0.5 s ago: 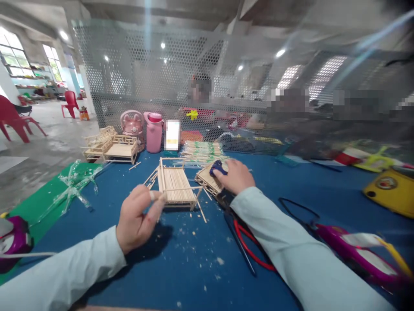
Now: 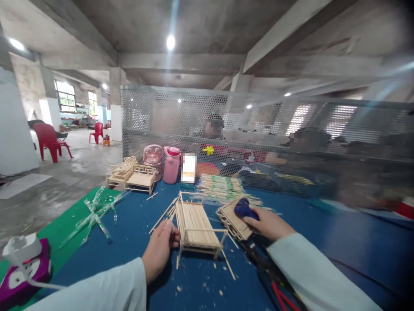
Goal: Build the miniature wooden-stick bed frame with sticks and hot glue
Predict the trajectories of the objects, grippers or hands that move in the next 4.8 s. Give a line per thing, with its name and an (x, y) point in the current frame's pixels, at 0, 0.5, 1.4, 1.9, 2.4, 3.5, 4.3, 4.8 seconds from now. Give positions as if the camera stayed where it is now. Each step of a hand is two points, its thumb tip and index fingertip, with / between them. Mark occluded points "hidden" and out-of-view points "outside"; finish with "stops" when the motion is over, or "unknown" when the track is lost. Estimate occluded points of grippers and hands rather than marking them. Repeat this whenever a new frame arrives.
blue hot glue gun: (245, 210) (250, 207) (252, 305) (252, 300) (254, 302) (243, 277) (237, 272) (251, 286)
thin wooden stick: hidden hidden (175, 232) (174, 233) (174, 232) (171, 220) stops
left hand: (206, 217)/(206, 232) (210, 220)/(208, 235) (223, 248)/(205, 247) (221, 247)/(203, 247) (222, 248)/(203, 248) (208, 234)/(203, 239) stops
right hand: (272, 216)/(270, 214) (273, 209)/(273, 212) outside/(289, 297) outside/(285, 291) outside/(285, 288) (281, 283)/(260, 305) (275, 283)/(260, 305) (289, 302)/(270, 307)

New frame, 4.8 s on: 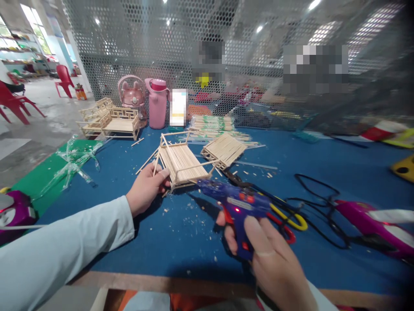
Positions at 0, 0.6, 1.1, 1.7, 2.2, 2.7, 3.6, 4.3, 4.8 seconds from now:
miniature wooden-stick bed frame: (182, 162) (184, 162) (189, 161) stops
blue hot glue gun: (238, 204) (221, 142) (238, 145) stops
thin wooden stick: (157, 162) (173, 178) (191, 198) (189, 167) (192, 167) (192, 167) (190, 168) (192, 172) (193, 172)
left hand: (201, 170)/(193, 175) (194, 159)/(192, 165) (221, 208)/(215, 220) (196, 178)/(198, 173) (205, 182)/(204, 178) (207, 180)/(205, 179) (211, 177)/(209, 179) stops
right hand: (272, 210)/(253, 215) (257, 145)/(255, 142) (244, 209)/(228, 206) (238, 178)/(231, 174) (234, 177)/(227, 174) (234, 177)/(227, 175) (237, 180)/(230, 175) (241, 173)/(237, 171) (240, 176)/(237, 171)

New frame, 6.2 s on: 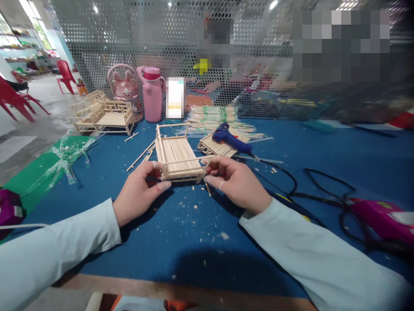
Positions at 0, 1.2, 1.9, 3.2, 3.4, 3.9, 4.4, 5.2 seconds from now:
blue hot glue gun: (230, 139) (230, 139) (230, 139) (230, 139) (230, 139) (230, 139) (219, 135) (239, 145)
thin wooden stick: (183, 170) (184, 163) (184, 163) (186, 165) (186, 165) (183, 160) hidden hidden
left hand: (198, 183)/(194, 174) (193, 168)/(189, 160) (195, 171)/(194, 162) (197, 172)/(196, 165) (197, 174)/(195, 166) (198, 172)/(195, 153) (201, 180)/(195, 155) (204, 183)/(201, 160)
right hand: (232, 178)/(231, 168) (229, 176)/(232, 160) (233, 170)/(236, 155) (238, 158)/(235, 157) (241, 159)/(241, 152) (248, 158)/(244, 149) (257, 136)/(261, 138) unknown

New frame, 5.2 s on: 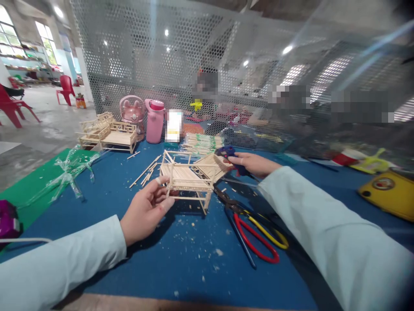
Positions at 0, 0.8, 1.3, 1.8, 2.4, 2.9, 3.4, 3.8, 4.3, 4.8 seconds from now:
blue hot glue gun: (231, 167) (286, 201) (278, 200) (291, 204) (227, 195) (223, 191) (223, 198) (255, 195) (222, 156) (225, 159)
left hand: (206, 200)/(202, 180) (205, 197)/(205, 177) (204, 197)/(203, 179) (205, 197)/(201, 178) (204, 196)/(199, 177) (204, 196)/(199, 177) (205, 197)/(200, 177) (204, 196)/(200, 177) (202, 195)/(196, 177) (190, 184)/(183, 168)

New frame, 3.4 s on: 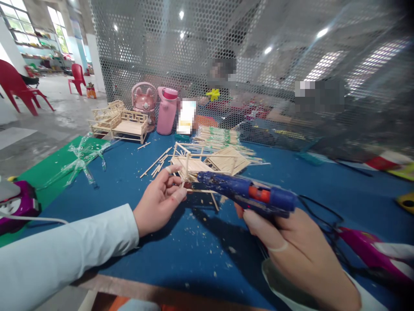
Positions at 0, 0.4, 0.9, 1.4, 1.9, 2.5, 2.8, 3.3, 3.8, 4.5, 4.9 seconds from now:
miniature wooden-stick bed frame: (195, 171) (199, 172) (201, 169) (191, 170) (178, 160) (174, 163) (175, 163) (172, 154) (169, 151) (167, 143) (189, 190)
blue hot glue gun: hidden hidden (237, 149) (244, 152) (250, 155) stops
thin wooden stick: (214, 201) (214, 201) (214, 201) (214, 201) (214, 201) (214, 201) (214, 201) (214, 201) (214, 192) (245, 174) (277, 180)
left hand: (219, 191)/(212, 170) (218, 189)/(212, 170) (215, 189)/(209, 169) (202, 176)/(195, 160) (198, 168)/(188, 154) (191, 169)/(181, 150) (188, 182)/(186, 171) (197, 179)/(191, 168) (190, 169)/(188, 166) (184, 155)/(184, 156) (204, 177)/(204, 176)
right hand: (270, 207)/(251, 186) (296, 202)/(285, 204) (266, 159)/(269, 155) (266, 164)/(264, 156) (241, 169)/(239, 155) (237, 168)/(233, 160) (231, 170)/(230, 166) (238, 173)/(234, 171) (245, 192)/(234, 184) (265, 177)/(256, 169) (279, 180)/(268, 174)

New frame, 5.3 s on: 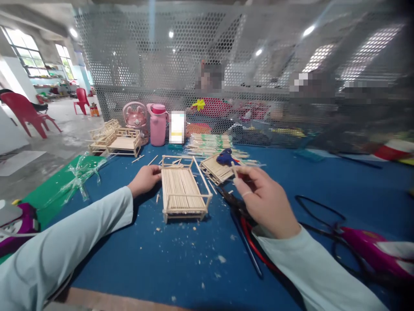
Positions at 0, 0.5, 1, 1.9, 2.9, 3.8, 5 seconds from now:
thin wooden stick: (235, 172) (198, 226) (179, 236) (179, 212) (190, 209) (188, 210) (191, 209)
left hand: (195, 179)/(199, 177) (185, 183)/(186, 183) (208, 232)/(195, 240) (199, 211)/(202, 201) (203, 208)/(200, 212) stops
right hand: (265, 178)/(258, 171) (230, 223)/(231, 218) (217, 233)/(218, 239) (220, 210)/(222, 213) (234, 210)/(229, 206) (231, 208)/(228, 208) (237, 206)/(236, 210)

